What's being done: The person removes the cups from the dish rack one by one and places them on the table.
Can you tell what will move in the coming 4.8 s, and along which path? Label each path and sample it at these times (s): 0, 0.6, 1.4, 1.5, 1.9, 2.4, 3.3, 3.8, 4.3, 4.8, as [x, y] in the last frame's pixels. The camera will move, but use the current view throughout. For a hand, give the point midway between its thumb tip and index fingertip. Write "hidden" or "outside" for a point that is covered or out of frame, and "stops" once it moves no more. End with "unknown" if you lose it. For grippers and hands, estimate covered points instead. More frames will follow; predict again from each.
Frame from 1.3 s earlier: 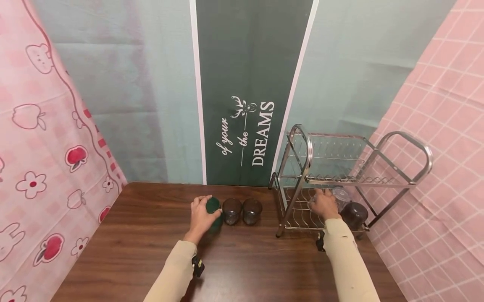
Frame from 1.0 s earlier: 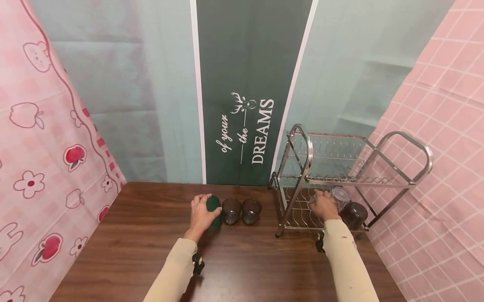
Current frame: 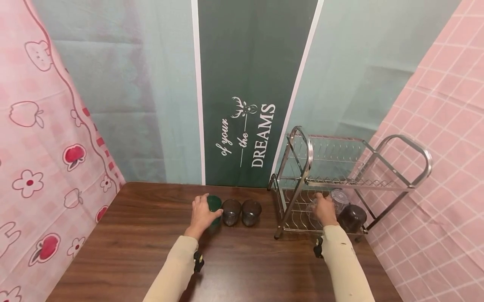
small clear cup: [316, 206] [317, 204] [315, 214] [315, 214] [313, 218] [307, 225] [296, 231] [289, 234] [282, 235] [274, 233]
left hand: [218, 203] [220, 203] [228, 213] [230, 216] [235, 223] [241, 227] [259, 239] [272, 239] [273, 236] [270, 232]
right hand: [320, 203] [325, 200] [324, 207] [323, 208] [321, 214] [315, 219] [302, 225] [296, 227] [294, 228] [293, 229]

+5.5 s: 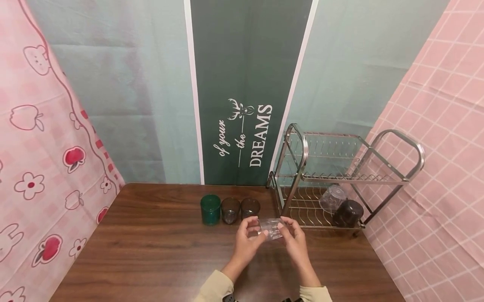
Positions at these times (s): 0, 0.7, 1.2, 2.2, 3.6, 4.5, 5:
small clear cup: [270, 229] [259, 226] [251, 227] stops
left hand: [267, 228] [262, 225] [258, 225] [259, 225] [261, 226] stops
right hand: [287, 226] [284, 227] [293, 226] [313, 216] [332, 198] [332, 194] [333, 193]

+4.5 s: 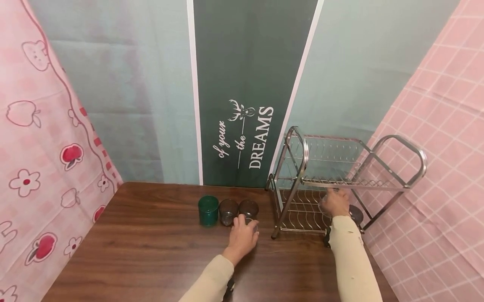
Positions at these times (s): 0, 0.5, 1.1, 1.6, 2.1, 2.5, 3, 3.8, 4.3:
tall clear cup: [330, 202] [329, 202] [327, 202] [326, 203] [324, 205] [322, 205] [322, 209] [315, 218] [309, 226]
left hand: [262, 229] [262, 230] [262, 230] [263, 231] [261, 231] [257, 225] [256, 230] [264, 237] [273, 240]
right hand: [333, 197] [333, 196] [332, 197] [329, 198] [329, 199] [327, 194] [329, 200] [324, 212] [321, 217]

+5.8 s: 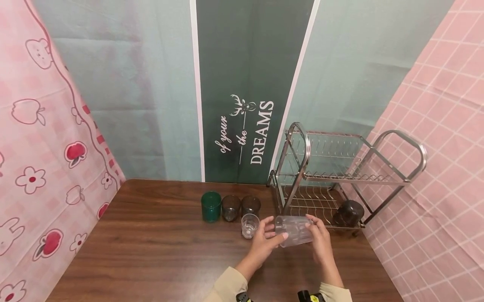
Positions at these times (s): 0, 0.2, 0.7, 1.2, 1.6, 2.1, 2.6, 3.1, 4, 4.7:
tall clear cup: [293, 231] [291, 231] [287, 232] [281, 232] [274, 231] [264, 232] [256, 234] [249, 235] [240, 235] [232, 230]
left hand: [285, 229] [286, 229] [284, 229] [280, 229] [274, 228] [266, 230] [259, 231] [255, 232] [247, 231] [241, 228]
right hand: [315, 223] [312, 224] [309, 225] [303, 224] [298, 225] [306, 226] [313, 228] [320, 224] [333, 219] [344, 213]

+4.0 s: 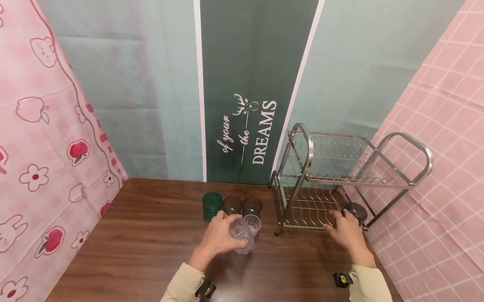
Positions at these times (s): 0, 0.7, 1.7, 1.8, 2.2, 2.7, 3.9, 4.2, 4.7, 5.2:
tall clear cup: [241, 236] [233, 231] [234, 226] [234, 226] [234, 226] [233, 226] [232, 227] stops
dark smoky cup: [354, 215] [354, 215] [350, 215] [350, 214] [349, 214] [348, 215] [345, 213] [342, 214] [333, 217] [323, 222]
left hand: [248, 232] [242, 229] [243, 223] [242, 223] [242, 223] [242, 223] [239, 219] [242, 222] [249, 229] [256, 230]
right hand: [335, 221] [346, 215] [352, 207] [352, 207] [352, 207] [355, 209] [355, 206] [353, 207] [343, 210] [333, 214]

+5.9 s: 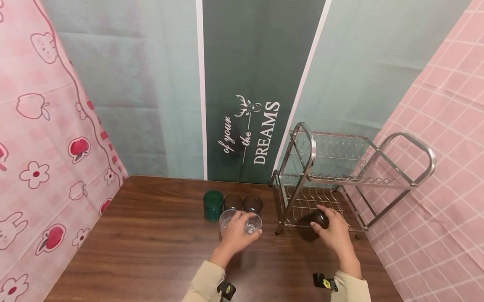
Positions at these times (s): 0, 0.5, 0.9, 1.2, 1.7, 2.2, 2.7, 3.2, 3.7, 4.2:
dark smoky cup: [312, 226] [302, 227] [295, 227] [289, 226] [285, 225] [278, 227] [275, 225] [264, 225] [246, 225] [235, 226]
left hand: [263, 225] [263, 221] [263, 221] [268, 222] [267, 220] [268, 222] [265, 221] [255, 219] [239, 215] [229, 216]
right hand: [322, 217] [314, 218] [310, 218] [307, 219] [302, 219] [296, 221] [300, 221] [290, 224] [281, 227] [270, 232]

